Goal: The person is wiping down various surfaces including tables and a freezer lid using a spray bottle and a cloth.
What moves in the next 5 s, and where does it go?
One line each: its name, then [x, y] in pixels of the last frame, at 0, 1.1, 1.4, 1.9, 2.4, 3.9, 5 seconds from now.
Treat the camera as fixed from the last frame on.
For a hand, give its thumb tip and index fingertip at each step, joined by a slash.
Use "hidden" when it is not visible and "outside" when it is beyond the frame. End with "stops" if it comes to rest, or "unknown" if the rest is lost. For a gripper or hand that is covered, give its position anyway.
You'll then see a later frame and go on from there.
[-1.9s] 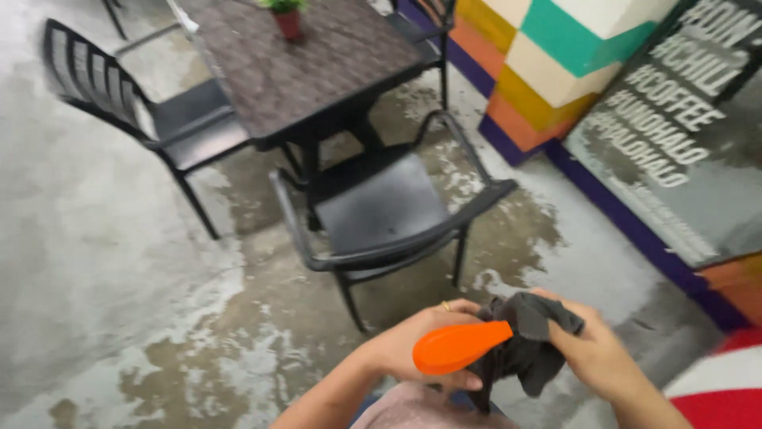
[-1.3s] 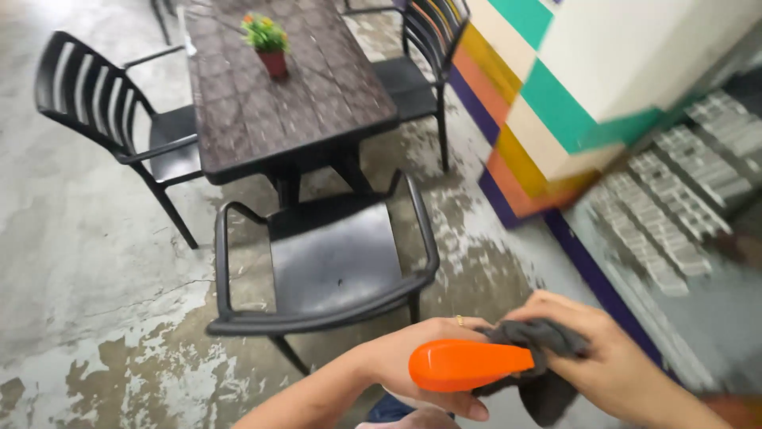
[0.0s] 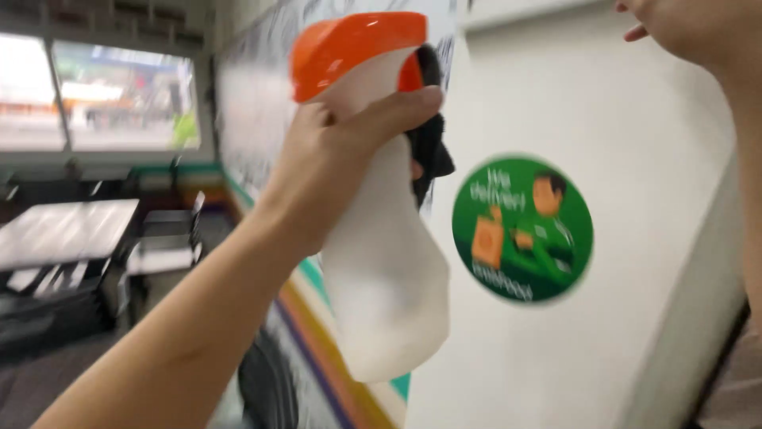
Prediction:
white spray bottle with orange trigger head: [375, 214] [365, 68] [359, 69] [307, 180] outside outside outside
dark grey cloth: [429, 137] outside outside [343, 126] outside outside outside
left hand: [428, 107]/[413, 111] outside outside [335, 102]/[346, 102] outside outside outside
right hand: [667, 10]/[669, 3] outside outside [481, 86]/[484, 99] outside outside outside

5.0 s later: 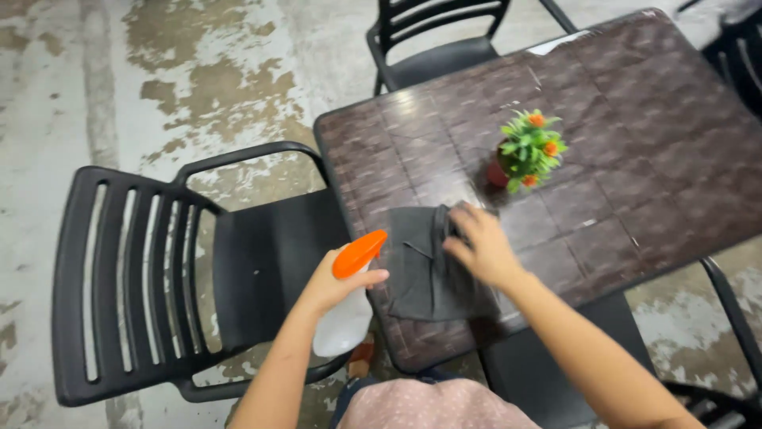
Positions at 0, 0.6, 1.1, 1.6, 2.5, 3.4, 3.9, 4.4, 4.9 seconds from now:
white spray bottle with orange trigger head: [349, 304] [351, 321] [335, 302] [325, 301] [279, 288] [342, 266] [393, 276] [368, 265] [385, 277]
dark grey cloth: [429, 262] [529, 254] [413, 199] [373, 151] [456, 100] [403, 223] [605, 225] [417, 180] [483, 248]
left hand: [384, 279]/[378, 262] [391, 281]/[379, 270] [359, 288]/[349, 274] [344, 285]/[332, 271] [298, 273]/[287, 270] [373, 254]/[361, 243] [451, 266]/[438, 244] [393, 258]/[378, 252] [410, 271]/[393, 263]
right hand: [449, 243]/[457, 213] [513, 268]/[511, 248] [416, 216]/[406, 197] [386, 169]/[380, 157] [431, 93]/[447, 77] [387, 242]/[377, 229] [581, 234]/[586, 226] [423, 203]/[419, 188] [501, 267]/[497, 253]

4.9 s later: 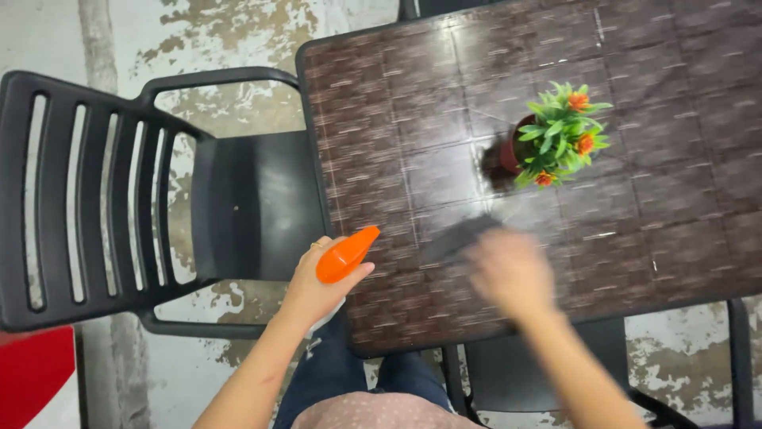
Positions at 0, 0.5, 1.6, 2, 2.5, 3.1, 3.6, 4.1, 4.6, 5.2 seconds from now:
white spray bottle with orange trigger head: [339, 268] [276, 322] outside outside outside outside outside outside outside outside
dark grey cloth: [470, 242] [454, 245] outside outside outside outside outside outside outside outside
left hand: [369, 267]/[354, 252] [308, 313]/[296, 301] outside outside outside outside outside outside outside outside
right hand: [485, 268]/[485, 252] [449, 286]/[447, 263] outside outside outside outside outside outside outside outside

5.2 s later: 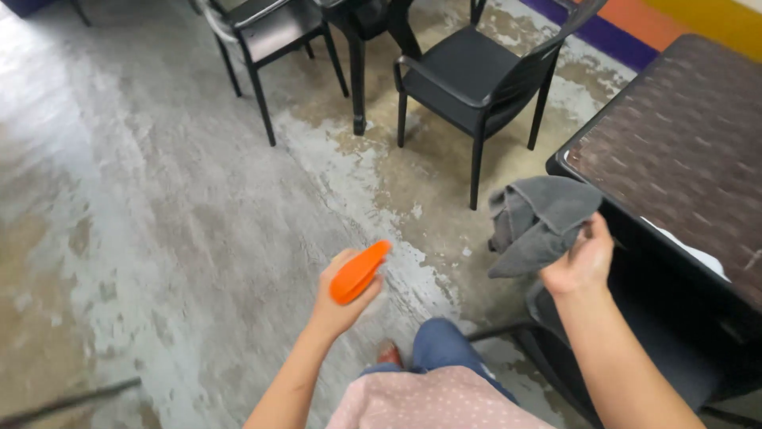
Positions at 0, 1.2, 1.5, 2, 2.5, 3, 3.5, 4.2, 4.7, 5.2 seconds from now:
white spray bottle with orange trigger head: [358, 280] [407, 87] [371, 70] outside [580, 87] [606, 102] [650, 69] [674, 49] [653, 37] [644, 33]
dark grey cloth: [538, 223] [550, 48] [496, 37] [486, 48] [689, 142] [675, 129] [681, 102] [718, 78] outside outside
black plastic slatted armchair: [488, 74] [493, 81] [449, 75] [452, 47] stops
left hand: [379, 279]/[375, 263] [421, 92]/[422, 91] [386, 73]/[390, 75] outside [610, 95]/[610, 98] [617, 115]/[618, 113] [666, 83]/[666, 86] [695, 63]/[694, 63] [668, 48]/[665, 47] [658, 44]/[658, 44]
right hand: [590, 208]/[563, 189] [524, 62]/[538, 58] [471, 48]/[484, 51] [499, 52]/[500, 61] [708, 151]/[714, 153] [634, 147]/[652, 135] [635, 99]/[644, 90] [671, 82]/[680, 72] [724, 80]/[742, 80] outside

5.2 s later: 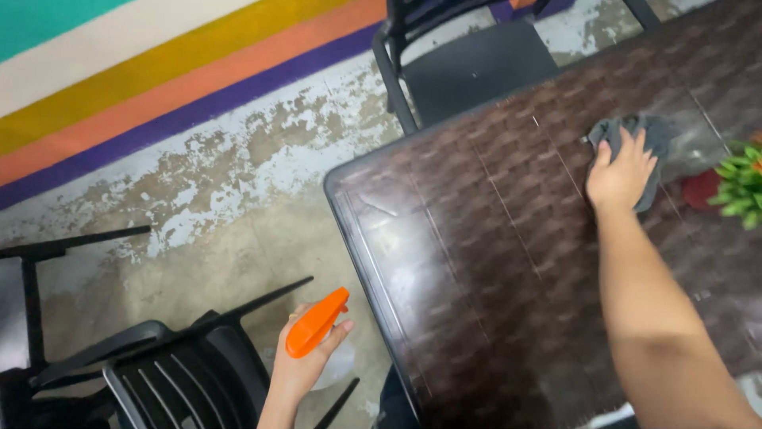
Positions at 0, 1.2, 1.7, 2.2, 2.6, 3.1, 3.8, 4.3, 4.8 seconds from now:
white spray bottle with orange trigger head: [324, 340] [451, 402] [434, 396] [402, 362] [419, 356] [430, 390] outside outside outside
dark grey cloth: [631, 155] [699, 262] [761, 258] [712, 195] outside [510, 382] outside outside outside
small potted plant with orange flowers: [732, 185] [732, 185] [732, 185] [660, 202] [634, 214] [634, 214] [634, 214] hidden hidden
left hand: [350, 326]/[343, 311] [488, 406]/[474, 378] [466, 393]/[454, 362] [429, 368]/[423, 336] [450, 362]/[439, 336] [461, 396]/[445, 376] outside outside outside
right hand: [585, 150]/[600, 133] [659, 281]/[671, 262] [716, 229]/[742, 213] [637, 217]/[650, 182] outside [514, 413]/[504, 381] outside outside outside

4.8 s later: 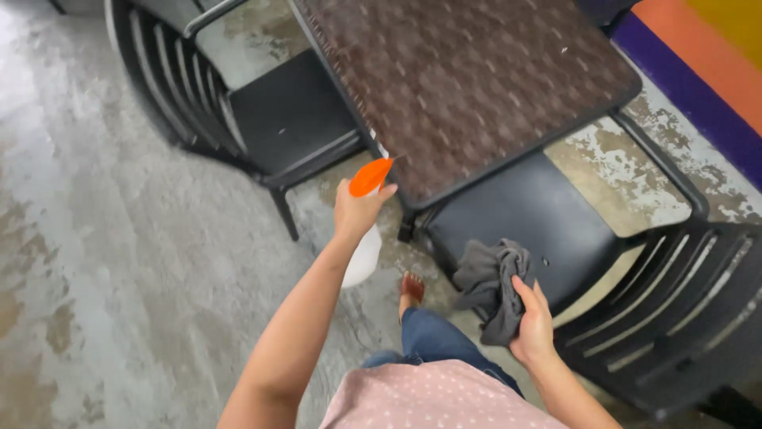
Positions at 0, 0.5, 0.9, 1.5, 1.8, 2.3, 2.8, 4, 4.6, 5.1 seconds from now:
white spray bottle with orange trigger head: [364, 224] [345, 148] [336, 54] [328, 16] outside outside [346, 10] [274, 153] outside outside
dark grey cloth: [494, 286] [443, 135] [437, 65] [501, 24] [369, 7] outside [616, 73] [381, 175] [113, 124] [69, 36]
left hand: [391, 193]/[373, 189] [368, 132]/[365, 126] [360, 57]/[356, 53] [365, 19]/[357, 20] outside outside [370, 14]/[365, 12] [299, 141]/[297, 131] [16, 177]/[23, 164] outside
right hand: [515, 280]/[509, 263] [425, 146]/[423, 123] [412, 86]/[424, 66] [470, 49]/[479, 47] [361, 29]/[353, 11] outside [593, 62]/[616, 67] [393, 176]/[385, 158] [137, 112]/[136, 95] [86, 15]/[89, 2]

